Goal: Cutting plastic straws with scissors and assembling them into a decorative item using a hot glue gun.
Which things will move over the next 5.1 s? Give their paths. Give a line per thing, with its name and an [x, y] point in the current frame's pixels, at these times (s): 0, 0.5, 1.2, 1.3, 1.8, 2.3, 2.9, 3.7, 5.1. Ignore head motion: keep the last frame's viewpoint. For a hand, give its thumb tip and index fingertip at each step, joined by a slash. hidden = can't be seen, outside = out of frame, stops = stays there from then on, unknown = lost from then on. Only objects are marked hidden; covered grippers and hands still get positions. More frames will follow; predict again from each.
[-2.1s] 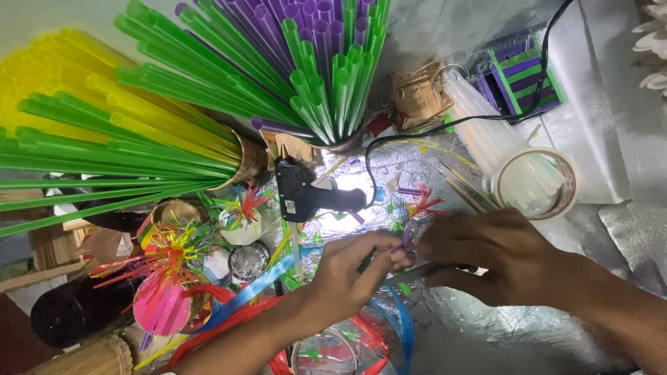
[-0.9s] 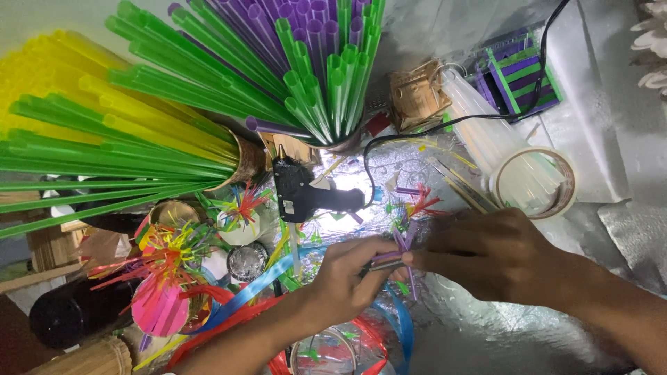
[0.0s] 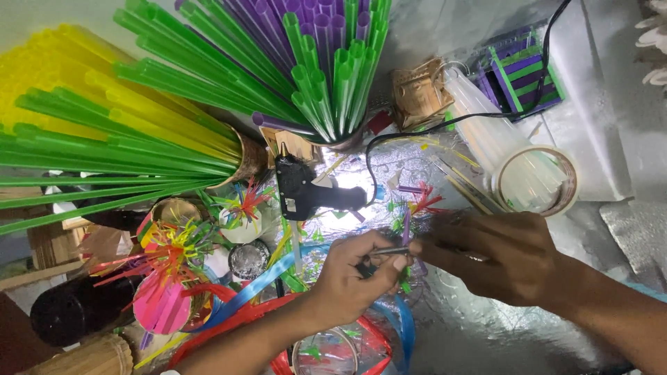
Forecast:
short fringed purple straw piece: [406, 240] [404, 240] [402, 244] [402, 243] [404, 246] [407, 247] [407, 249] [387, 234] [402, 241]
dark-handled scissors: [406, 250] [471, 212] [420, 257] [416, 260] [413, 263] [403, 267] [402, 261] [440, 249] [403, 254]
left hand: [404, 260]/[399, 268] [403, 260]/[401, 266] [396, 260]/[399, 257] [396, 262]/[398, 255] [397, 262]/[399, 252] [402, 258]/[400, 252] [400, 263]/[405, 256] [389, 250]/[388, 254] [403, 262]/[396, 270]
right hand: [443, 239]/[416, 245] [480, 209]/[478, 205] [429, 260]/[418, 241] [426, 264]/[413, 247] [423, 268]/[410, 248] [423, 272]/[415, 261] [431, 262]/[416, 258] [478, 242]/[469, 256] [436, 255]/[411, 251]

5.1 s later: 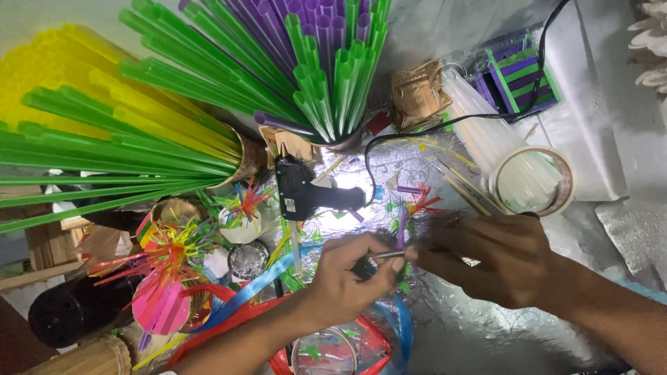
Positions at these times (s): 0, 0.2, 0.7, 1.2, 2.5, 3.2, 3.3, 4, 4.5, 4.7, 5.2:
dark-handled scissors: [402, 253] [408, 248] [438, 253] [421, 266] [403, 256] [413, 251] [417, 249] [417, 250] [397, 256] [393, 238] [395, 240]
left hand: [402, 262]/[395, 270] [398, 258]/[390, 270] [389, 252]/[387, 256] [400, 259]/[391, 252] [395, 254]/[402, 240] [385, 249]/[394, 246] [386, 252]/[394, 245] [388, 257]/[389, 257] [395, 254]/[398, 250] [389, 240]/[394, 234] [383, 243]/[391, 238]
right hand: [434, 254]/[410, 250] [438, 242]/[417, 249] [442, 253]/[435, 222] [428, 267]/[411, 247] [437, 253]/[416, 257] [437, 248]/[415, 257] [436, 254]/[411, 256] [435, 259]/[403, 256] [441, 263]/[409, 256] [429, 242]/[405, 235] [429, 243]/[410, 241]

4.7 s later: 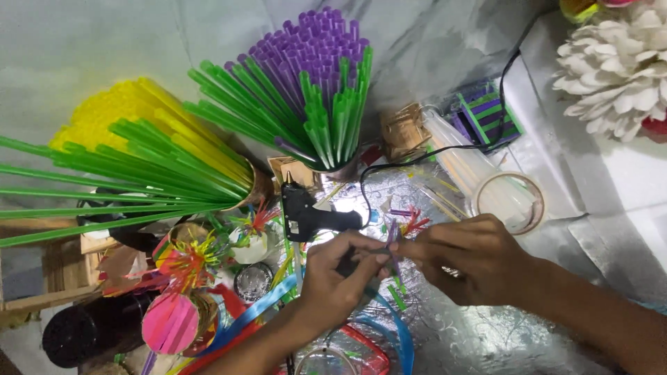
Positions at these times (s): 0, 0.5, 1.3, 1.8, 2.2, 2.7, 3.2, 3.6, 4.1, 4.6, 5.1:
short fringed purple straw piece: [393, 244] [392, 254] [399, 258] [398, 255] [398, 259] [394, 252] [378, 248] [384, 250] [390, 254] [390, 256] [394, 259]
dark-handled scissors: [386, 251] [388, 257] [389, 262] [389, 266] [393, 264] [400, 252] [428, 252] [418, 262] [414, 265] [405, 268] [395, 268]
left hand: [383, 255]/[387, 250] [378, 259]/[385, 254] [382, 271]/[391, 259] [389, 268]/[392, 260] [394, 267]/[396, 262] [392, 267]/[387, 273] [373, 255]/[373, 254] [378, 259]/[367, 258] [388, 266]/[381, 258] [386, 267]/[382, 262] [385, 267]/[383, 266]
right hand: [419, 255]/[396, 248] [419, 258]/[402, 257] [425, 265]/[406, 260] [415, 268]/[401, 265] [418, 265]/[403, 260] [425, 250]/[406, 253] [443, 248]/[435, 239] [427, 265]/[412, 250] [422, 271]/[404, 248] [419, 270]/[399, 256] [422, 270]/[402, 265]

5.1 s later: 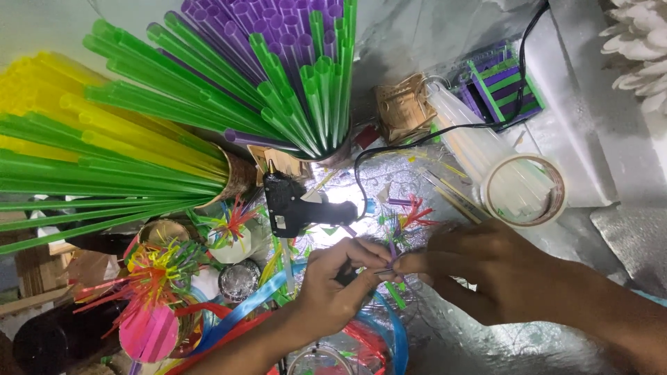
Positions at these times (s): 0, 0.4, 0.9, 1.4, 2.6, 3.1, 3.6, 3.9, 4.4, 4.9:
dark-handled scissors: [394, 272] [391, 269] [405, 263] [456, 227] [423, 263] [420, 266] [418, 271] [418, 267] [404, 268] [393, 271]
left hand: [383, 268]/[380, 267] [382, 265]/[380, 266] [387, 269]/[348, 263] [385, 262]/[352, 266] [388, 265]/[382, 250] [388, 265]/[383, 251] [389, 261]/[384, 249] [389, 266]/[383, 252] [389, 263]/[383, 248] [381, 269]/[387, 255]
right hand: [424, 274]/[401, 269] [427, 275]/[397, 270] [428, 258]/[394, 267] [485, 221]/[466, 225] [428, 268]/[410, 238] [424, 272]/[411, 250] [427, 278]/[412, 255] [422, 275]/[406, 241] [428, 267]/[405, 257] [419, 263]/[400, 263]

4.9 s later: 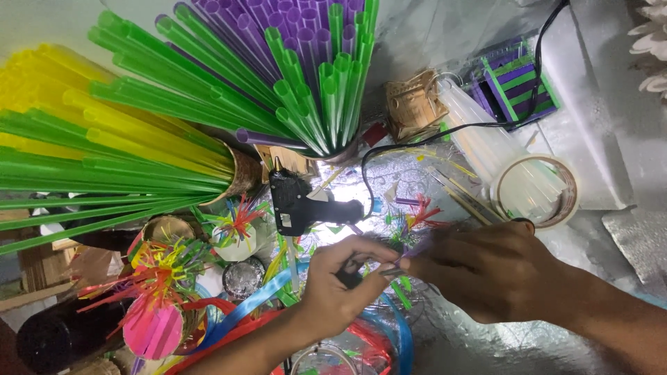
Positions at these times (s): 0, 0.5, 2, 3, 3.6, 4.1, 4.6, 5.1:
short fringed purple straw piece: [406, 255] [403, 262] [394, 260] [386, 247] [396, 249] [398, 252] [400, 254] [386, 249]
dark-handled scissors: [401, 272] [400, 278] [399, 274] [486, 245] [426, 260] [412, 269] [399, 266] [434, 265]
left hand: [388, 270]/[395, 256] [391, 272]/[386, 264] [396, 277]/[363, 257] [386, 264]/[373, 247] [392, 265]/[389, 251] [393, 267]/[392, 251] [399, 269]/[367, 263] [384, 262]/[343, 261]
right hand: [428, 264]/[408, 264] [430, 278]/[408, 269] [449, 272]/[408, 271] [513, 232]/[499, 233] [435, 265]/[423, 242] [435, 273]/[411, 259] [431, 265]/[409, 264] [453, 261]/[434, 255]

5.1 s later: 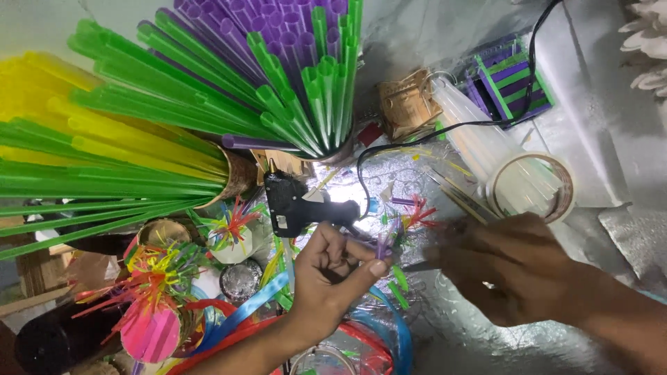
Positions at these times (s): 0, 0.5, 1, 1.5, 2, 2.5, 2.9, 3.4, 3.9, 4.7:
short fringed purple straw piece: [382, 250] [394, 258] [395, 257] [388, 256] [389, 259] [387, 257] [387, 258] [387, 260] [387, 262] [397, 269]
dark-handled scissors: [429, 266] [400, 271] [396, 270] [433, 262] [398, 273] [429, 259] [422, 299] [400, 283] [393, 274] [398, 286]
left hand: [381, 263]/[339, 262] [388, 275]/[353, 276] [391, 275]/[350, 275] [381, 267]/[341, 274] [384, 274]/[352, 280] [391, 269]/[367, 267] [392, 267]/[380, 259] [394, 269]/[381, 260] [391, 273]/[376, 263] [388, 279]/[386, 271]
right hand: [448, 261]/[429, 255] [432, 269]/[406, 263] [429, 270]/[402, 268] [461, 254]/[437, 260] [435, 271]/[404, 262] [436, 257]/[428, 245] [429, 307]/[412, 241] [428, 287]/[403, 267] [423, 276]/[401, 267] [433, 289]/[408, 277]

